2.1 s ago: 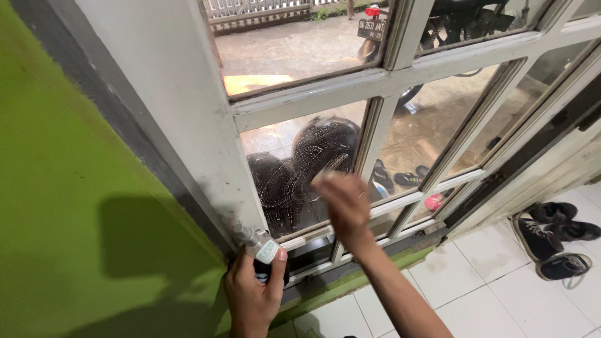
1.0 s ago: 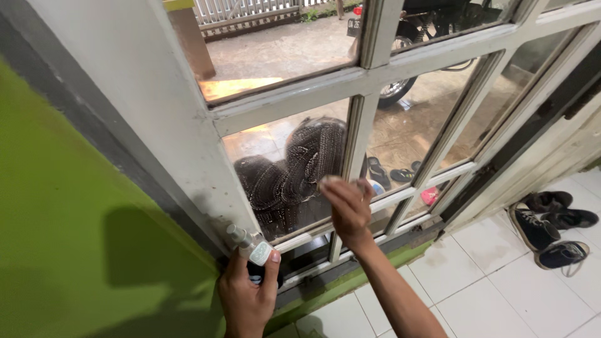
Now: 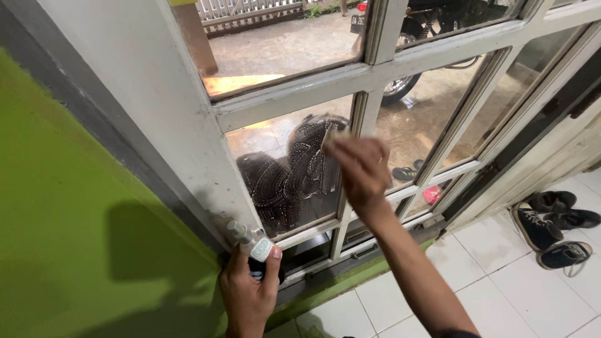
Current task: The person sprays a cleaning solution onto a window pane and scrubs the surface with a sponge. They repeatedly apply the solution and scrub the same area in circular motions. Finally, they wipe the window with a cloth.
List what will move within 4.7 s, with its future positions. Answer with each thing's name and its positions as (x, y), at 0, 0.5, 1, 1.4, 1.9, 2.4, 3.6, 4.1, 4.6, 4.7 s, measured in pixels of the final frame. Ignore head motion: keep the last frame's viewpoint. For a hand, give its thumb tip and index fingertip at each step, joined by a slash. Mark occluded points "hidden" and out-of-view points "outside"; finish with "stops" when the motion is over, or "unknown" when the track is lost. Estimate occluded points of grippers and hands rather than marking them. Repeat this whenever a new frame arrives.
small yellow sponge: (332, 141) (315, 122) (296, 162) (288, 161) (284, 158) (262, 133) (249, 154) (247, 149) (254, 157) (248, 138)
right hand: (329, 152)/(327, 146) (321, 129)/(312, 127) (303, 172)/(291, 171) (285, 170)/(277, 168) (280, 165)/(270, 165) (273, 142)/(260, 136) (254, 162)/(242, 162) (253, 164)/(244, 163) (268, 157)/(249, 164) (263, 153)/(252, 148)

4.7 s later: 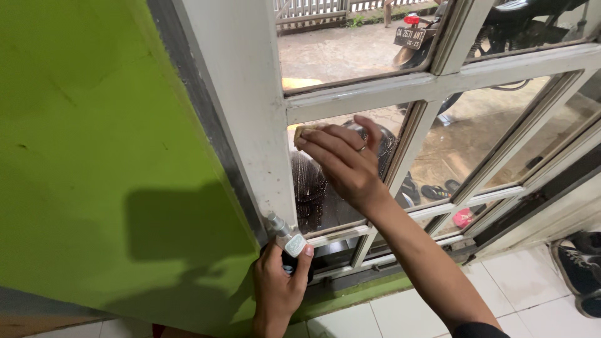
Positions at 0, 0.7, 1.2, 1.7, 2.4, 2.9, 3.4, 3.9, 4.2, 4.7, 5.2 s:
small yellow sponge: (303, 135) (316, 176) (342, 184) (325, 202) (362, 188) (348, 203) (365, 199) (378, 171) (364, 182) (370, 169) (359, 173)
right hand: (314, 152)/(306, 144) (320, 188)/(311, 182) (337, 201)/(335, 194) (330, 212)/(325, 206) (358, 197)/(355, 194) (351, 210)/(349, 206) (364, 204)/(362, 201) (376, 181)/(373, 177) (358, 191)/(359, 186) (358, 181)/(367, 174) (360, 183)/(370, 171)

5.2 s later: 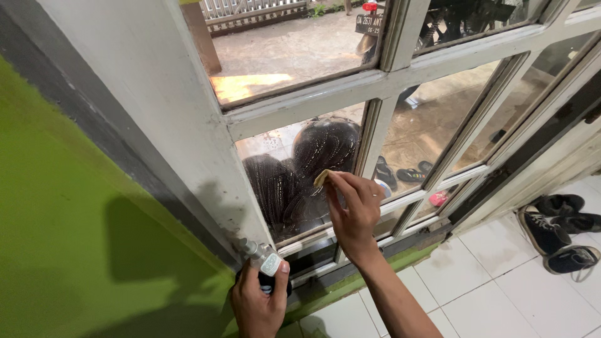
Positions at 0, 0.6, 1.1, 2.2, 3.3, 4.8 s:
small yellow sponge: (322, 177) (324, 180) (343, 165) (341, 163) (336, 166) (318, 144)
right hand: (325, 187)/(333, 175) (322, 187)/(333, 177) (336, 174)/(342, 167) (336, 178)/(337, 169) (329, 173)/(329, 164) (314, 154)/(310, 144)

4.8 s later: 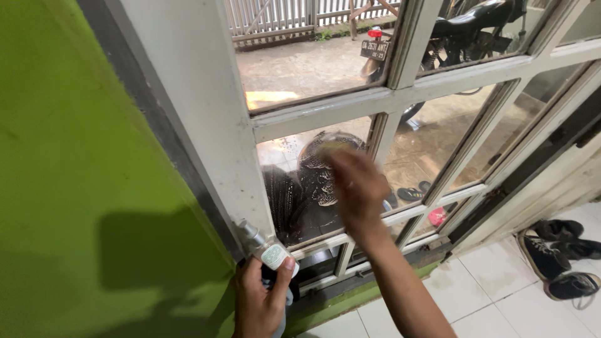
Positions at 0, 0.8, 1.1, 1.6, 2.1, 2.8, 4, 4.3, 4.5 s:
small clear spray bottle: (271, 255) (269, 256) (270, 254) (256, 223) (262, 205) (268, 222) (274, 236) (277, 238) (280, 237)
small yellow sponge: (332, 150) (310, 146) (299, 165) (306, 146) (302, 154) (327, 168) (306, 205) (313, 234) (302, 213)
left hand: (290, 259)/(287, 256) (287, 256)/(280, 253) (289, 255)/(281, 251) (276, 229)/(263, 223) (281, 211)/(262, 203) (287, 226)/(263, 219) (291, 238)/(264, 237) stops
right hand: (327, 159)/(324, 150) (303, 158)/(302, 146) (295, 172)/(288, 162) (305, 160)/(298, 149) (308, 170)/(295, 159) (333, 183)/(318, 178) (319, 221)/(307, 214) (321, 238)/(305, 235) (316, 230)/(299, 223)

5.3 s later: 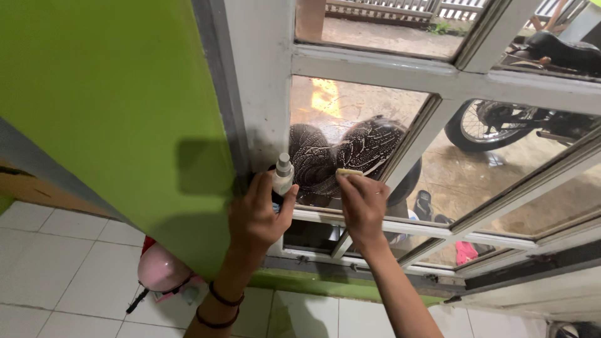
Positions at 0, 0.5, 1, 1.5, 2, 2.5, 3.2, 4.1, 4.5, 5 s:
small clear spray bottle: (282, 182) (282, 188) (276, 191) (276, 189) (280, 188) (271, 186) (284, 165) (262, 185) (264, 188) (264, 191)
small yellow sponge: (348, 173) (331, 184) (344, 188) (364, 166) (375, 127) (377, 106) (398, 102) (345, 160) (306, 179) (299, 197)
left hand: (295, 187)/(278, 175) (295, 193)/(282, 181) (289, 195)/(279, 184) (290, 192)/(280, 183) (293, 193)/(285, 182) (285, 191)/(273, 178) (298, 175)/(287, 157) (276, 191)/(269, 180) (280, 194)/(272, 182) (278, 195)/(270, 187)
right hand: (341, 192)/(336, 179) (332, 201)/(330, 188) (341, 197)/(342, 187) (357, 177)/(358, 169) (365, 145)/(367, 135) (370, 127)/(368, 115) (383, 108)/(382, 102) (344, 172)/(337, 160) (308, 190)/(297, 179) (303, 213)/(295, 197)

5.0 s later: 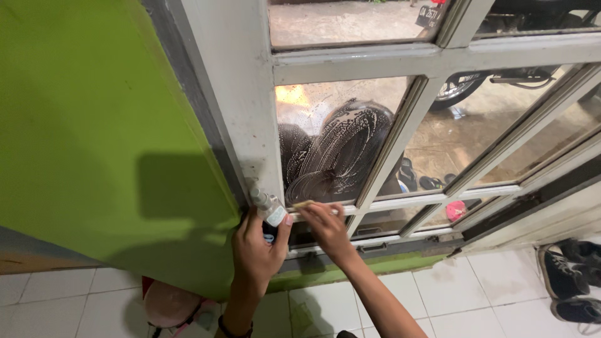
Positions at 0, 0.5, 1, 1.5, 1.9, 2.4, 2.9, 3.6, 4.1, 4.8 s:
small clear spray bottle: (272, 214) (275, 214) (276, 212) (276, 213) (279, 211) (280, 214) (284, 213) (290, 209) stops
small yellow sponge: (301, 206) (319, 197) (297, 204) (308, 203) (309, 198) (325, 196) (345, 190) (341, 189) (383, 86) (345, 194)
left hand: (289, 215)/(277, 208) (289, 215)/(277, 207) (290, 215)/(279, 203) (292, 214)/(278, 202) (294, 213)/(281, 202) (295, 215)/(284, 206) (297, 214)/(291, 207) (306, 211)/(296, 206) (303, 207)/(294, 201) (306, 211)/(296, 204)
right hand: (309, 219)/(299, 207) (315, 210)/(315, 201) (296, 218)/(296, 208) (305, 215)/(305, 205) (308, 211)/(308, 201) (320, 208)/(322, 201) (339, 198)/(339, 192) (337, 202)/(338, 193) (371, 107)/(373, 101) (349, 208)/(342, 199)

